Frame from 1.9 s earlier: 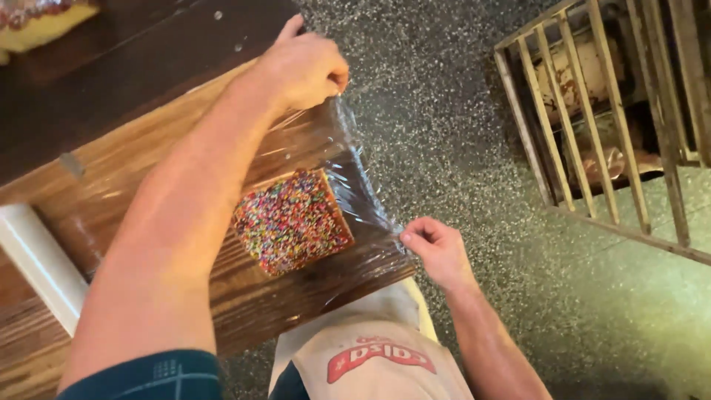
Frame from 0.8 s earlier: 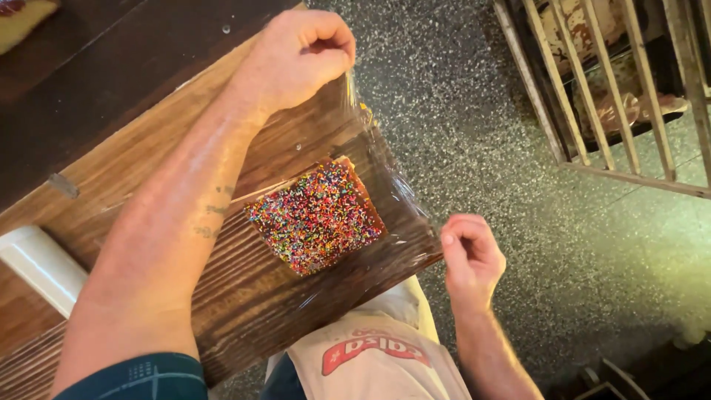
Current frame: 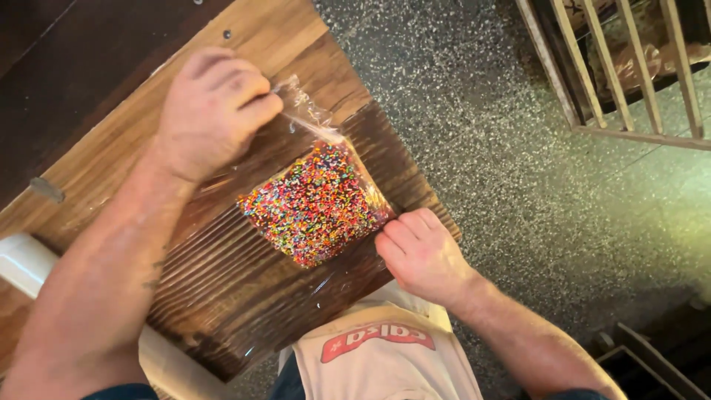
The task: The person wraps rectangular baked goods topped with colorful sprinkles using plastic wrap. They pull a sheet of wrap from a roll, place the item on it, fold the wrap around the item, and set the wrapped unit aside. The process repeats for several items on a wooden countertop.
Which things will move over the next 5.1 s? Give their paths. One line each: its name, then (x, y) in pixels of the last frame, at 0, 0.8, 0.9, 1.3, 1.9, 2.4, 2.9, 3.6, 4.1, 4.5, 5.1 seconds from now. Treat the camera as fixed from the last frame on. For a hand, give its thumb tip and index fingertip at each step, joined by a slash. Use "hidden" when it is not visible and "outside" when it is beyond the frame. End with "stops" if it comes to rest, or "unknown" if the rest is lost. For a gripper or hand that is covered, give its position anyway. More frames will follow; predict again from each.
white roll of plastic wrap: (144, 350) outside (81, 380) (119, 333) (148, 314) (158, 306) (152, 311) (154, 314) (161, 298) stops
small metal razor blade: (47, 190) (47, 190) (47, 190) (47, 190) (22, 184) (16, 193) outside (26, 163) (17, 172) (10, 180) outside
clear sheet of plastic wrap: (294, 206) (157, 258) stops
left hand: (274, 91)/(274, 105) (34, 270)/outside (64, 313)/outside (117, 321)/(12, 323) (114, 329)/(18, 323) (116, 327)/(19, 319) (85, 341)/outside (4, 289)/outside outside/(19, 165) outside/(4, 153) outside
right hand: (386, 239)/(387, 246) (367, 351)/(361, 323) (308, 364)/(297, 342) (63, 207)/(58, 179) (52, 191)/(9, 166) (36, 191)/(18, 174) (17, 187)/outside (45, 159)/(53, 148) (35, 174)/(30, 174) (9, 187)/(3, 175) (40, 184)/(28, 174)

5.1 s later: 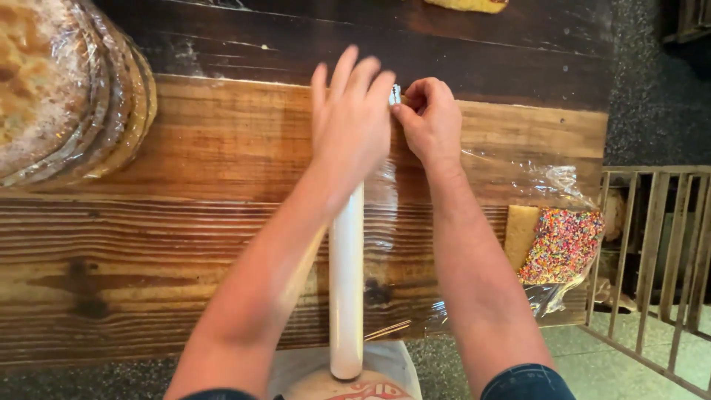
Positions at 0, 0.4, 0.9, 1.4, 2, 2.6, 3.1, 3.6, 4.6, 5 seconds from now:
white roll of plastic wrap: (347, 239) (347, 239) (347, 239) (351, 242) (330, 238) (333, 232) (333, 237) (343, 233) (442, 196) (442, 196)
small metal razor blade: (394, 96) (404, 100) (406, 95) (409, 90) (415, 173) hidden hidden (411, 112) stops
clear sheet of plastic wrap: (498, 211) (498, 211) (498, 211) (498, 211) (498, 211) (498, 211) (498, 211) (498, 211) (508, 240) (485, 247)
left hand: (383, 120)/(385, 83) (387, 96)/(393, 85) (400, 86)/(402, 78) (392, 173)/(382, 115) (367, 195)/(387, 158) (372, 179)/(375, 151) (369, 185)/(376, 153) (372, 223)/(342, 171) (370, 162)/(402, 141) (371, 162)/(405, 140)
right hand: (398, 108)/(409, 99) (407, 110)/(411, 100) (407, 107)/(408, 93) (410, 101)/(411, 101) (415, 177)/(419, 173) (398, 183)/(405, 194) (442, 194)/(443, 188) (467, 148)/(453, 122) (329, 289)/(344, 242) (374, 386)/(377, 388)

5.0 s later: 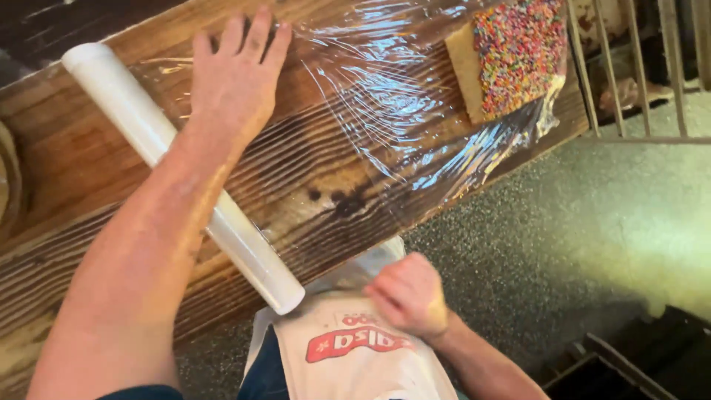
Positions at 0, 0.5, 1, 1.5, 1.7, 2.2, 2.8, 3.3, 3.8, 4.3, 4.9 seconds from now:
clear sheet of plastic wrap: (417, 94) (428, 109) (439, 88) (544, 47) (513, 69) (514, 63) (525, 55) (524, 57) (525, 56) (566, 34) (570, 68)
left hand: (262, 71)/(284, 25) (261, 69)/(287, 14) (407, 170)/(441, 130) outside outside outside outside outside outside outside (584, 34)/(562, 47)
right hand: (368, 287)/(375, 288) (421, 225)/(411, 227) (448, 209)/(448, 201) (605, 138)/(613, 133) (599, 122)/(604, 122) (596, 114)/(598, 114) (588, 97)/(590, 98) (621, 98)/(612, 99) (566, 105)/(567, 98) (611, 71)/(610, 75) (618, 70)/(620, 72)

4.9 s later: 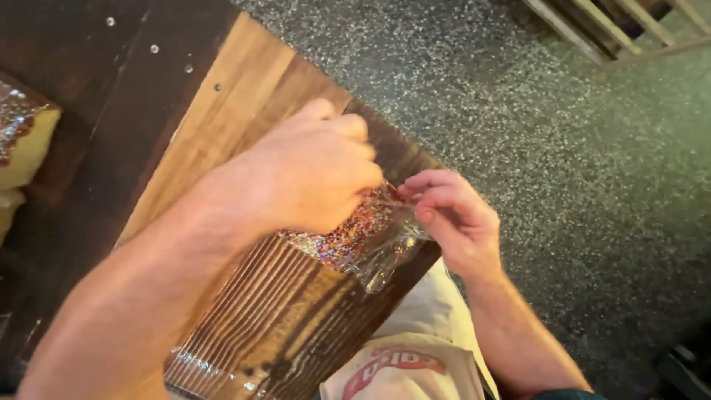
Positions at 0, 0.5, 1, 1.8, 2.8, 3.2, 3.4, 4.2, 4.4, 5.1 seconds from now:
sprinkle-topped cake slice: (347, 228) (347, 228) (347, 228) (347, 228) (347, 228) (347, 228) (325, 213) (387, 273) (398, 277) (385, 276)
clear sheet of plastic wrap: (361, 233) (335, 217) (335, 212) (331, 216) (322, 217) (322, 218) (326, 214) (378, 262) (389, 269) (375, 258)
left hand: (358, 194)/(356, 200) (351, 149)/(345, 143) (309, 162)/(304, 147) (333, 156)/(339, 155) (346, 150)/(339, 154) (295, 115)/(283, 107) (255, 204)/(244, 183) (371, 287)/(339, 258) (354, 301)/(313, 282) (349, 268)/(350, 260)
right hand: (419, 207)/(418, 213) (418, 204)/(418, 209) (418, 206)/(420, 208) (414, 205)/(414, 209) (377, 204)/(373, 172) (379, 214)/(377, 188) (373, 218)/(373, 188) (449, 268)/(433, 240) (473, 247)/(448, 229) (389, 238)/(376, 225)

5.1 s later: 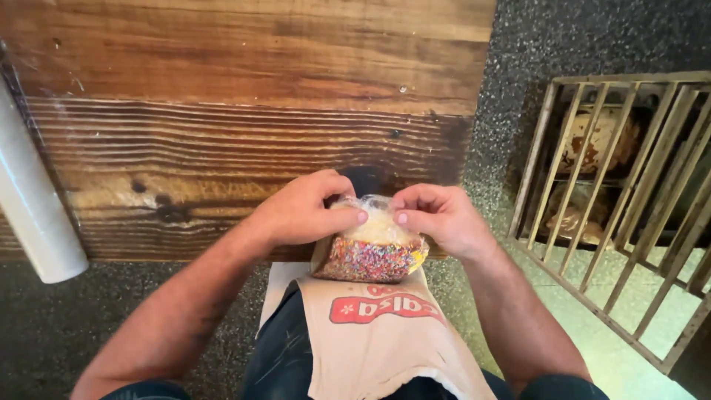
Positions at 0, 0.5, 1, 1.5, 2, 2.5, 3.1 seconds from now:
sprinkle-topped cake slice: (372, 247) (378, 233) (374, 247) (372, 244) (363, 228) (388, 191) (350, 260)
clear sheet of plastic wrap: (374, 228) (380, 214) (376, 230) (369, 244) (362, 229) (372, 183) (356, 249)
left hand: (361, 218)/(354, 209) (372, 182)/(372, 188) (364, 201)/(372, 196) (344, 206)/(359, 221) (364, 268)/(354, 212) (323, 261)/(338, 173) (352, 246)/(348, 230)
right hand: (394, 224)/(394, 206) (412, 183)/(409, 182) (400, 199)/(397, 199) (390, 219)/(372, 201) (365, 275)/(352, 191) (421, 226)/(411, 169) (377, 239)/(379, 236)

